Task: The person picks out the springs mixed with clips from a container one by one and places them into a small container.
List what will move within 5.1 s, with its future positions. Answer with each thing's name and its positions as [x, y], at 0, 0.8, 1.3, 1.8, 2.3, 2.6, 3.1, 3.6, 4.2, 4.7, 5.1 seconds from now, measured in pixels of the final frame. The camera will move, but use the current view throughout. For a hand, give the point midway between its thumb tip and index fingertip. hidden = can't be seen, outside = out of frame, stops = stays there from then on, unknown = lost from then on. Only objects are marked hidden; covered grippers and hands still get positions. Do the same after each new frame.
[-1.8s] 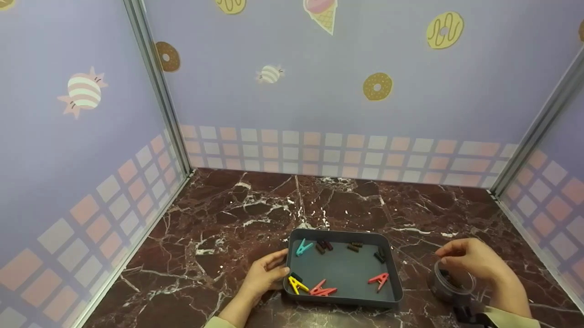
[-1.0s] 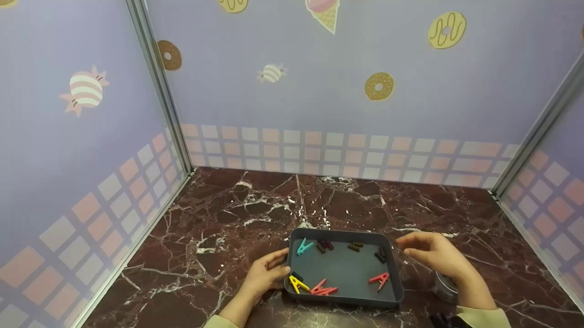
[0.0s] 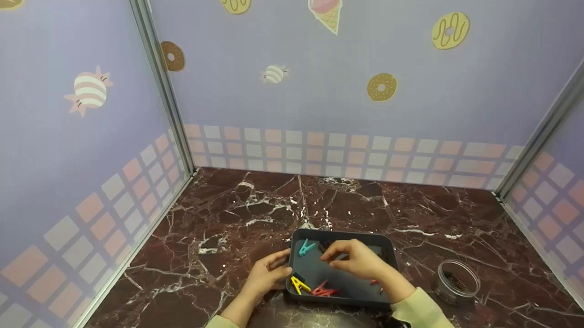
dark green spring: [298, 277] [298, 277] [298, 276] [298, 275] [303, 271] [310, 268] [328, 265] [361, 259] [412, 253] [448, 259] [453, 268]
right hand: [322, 258] [296, 271] [297, 270] [295, 271] [300, 267] [306, 264] [323, 261] [356, 255] [407, 251] [444, 254] [450, 266]

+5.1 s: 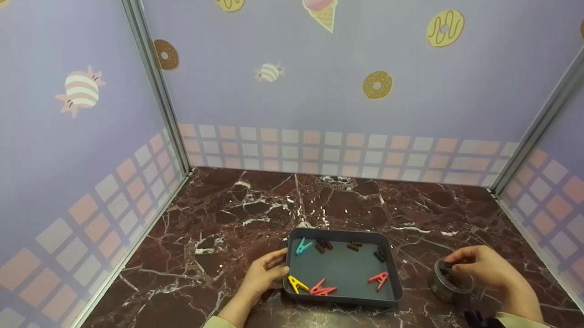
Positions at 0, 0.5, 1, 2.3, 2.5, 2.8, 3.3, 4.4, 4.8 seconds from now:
dark green spring: [379, 257] [379, 257] [379, 257] [379, 257] [379, 257] hidden hidden [363, 263] [361, 259]
right hand: [446, 263] [443, 263] [443, 261] [396, 235] [384, 237] [370, 245] [373, 250] [360, 261] [357, 257]

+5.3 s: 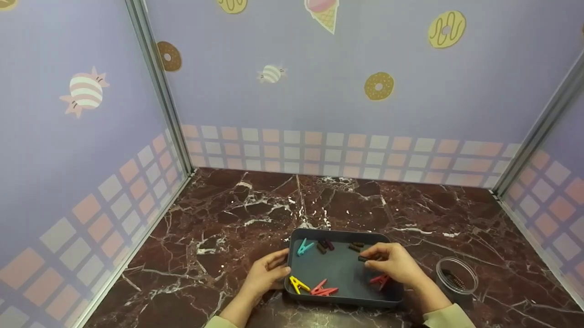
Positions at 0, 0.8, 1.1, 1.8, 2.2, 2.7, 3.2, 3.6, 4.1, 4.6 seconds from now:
dark green spring: [363, 259] [405, 249] [422, 250] [458, 265] [456, 268] [453, 268] [451, 265] hidden hidden hidden
right hand: [359, 256] [403, 246] [421, 247] [455, 261] [453, 265] [450, 263] [448, 260] [440, 251] [411, 233] [381, 238]

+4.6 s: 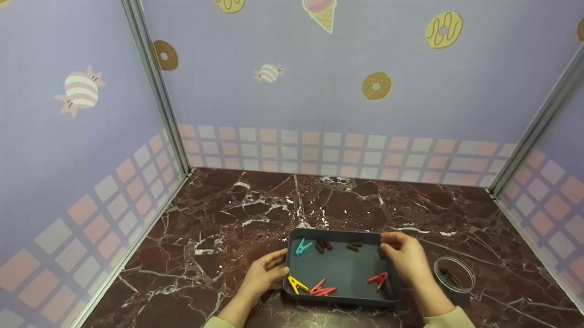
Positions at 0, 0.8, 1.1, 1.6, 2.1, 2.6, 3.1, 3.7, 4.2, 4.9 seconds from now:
dark brown spring: [381, 254] hidden hidden [359, 263] [357, 259] [358, 256] [367, 256] [395, 251] [424, 253] [450, 266]
right hand: [379, 237] [370, 250] [371, 254] [358, 259] [353, 257] [354, 253] [363, 253] [391, 248] [420, 250] [446, 265]

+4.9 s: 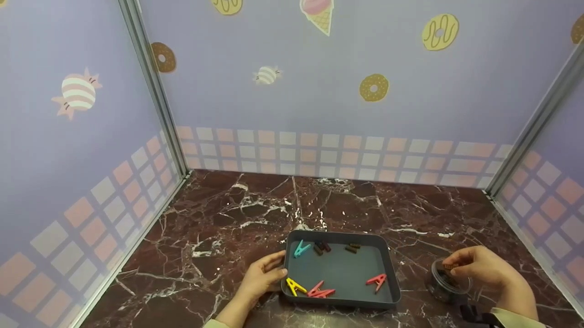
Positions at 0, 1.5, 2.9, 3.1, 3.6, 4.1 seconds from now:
right hand: [443, 266] [439, 259] [383, 227] [371, 227] [351, 236] [346, 244]

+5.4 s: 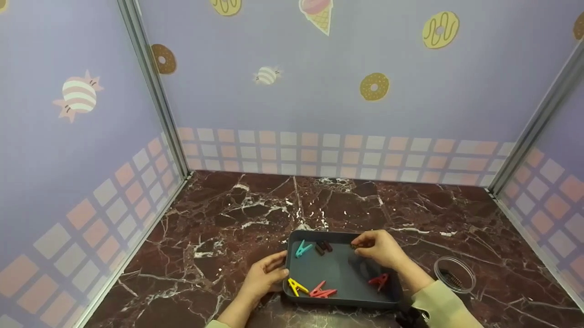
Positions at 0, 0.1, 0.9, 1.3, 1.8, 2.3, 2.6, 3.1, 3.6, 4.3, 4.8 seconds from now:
brown spring: [355, 247] [356, 246] [389, 252] [415, 255] [445, 261] [447, 266] [447, 267] [446, 265] hidden hidden hidden
right hand: [351, 245] [352, 244] [384, 249] [410, 251] [440, 258] [443, 264] [443, 263] [443, 261] [440, 255] [404, 241] [376, 237]

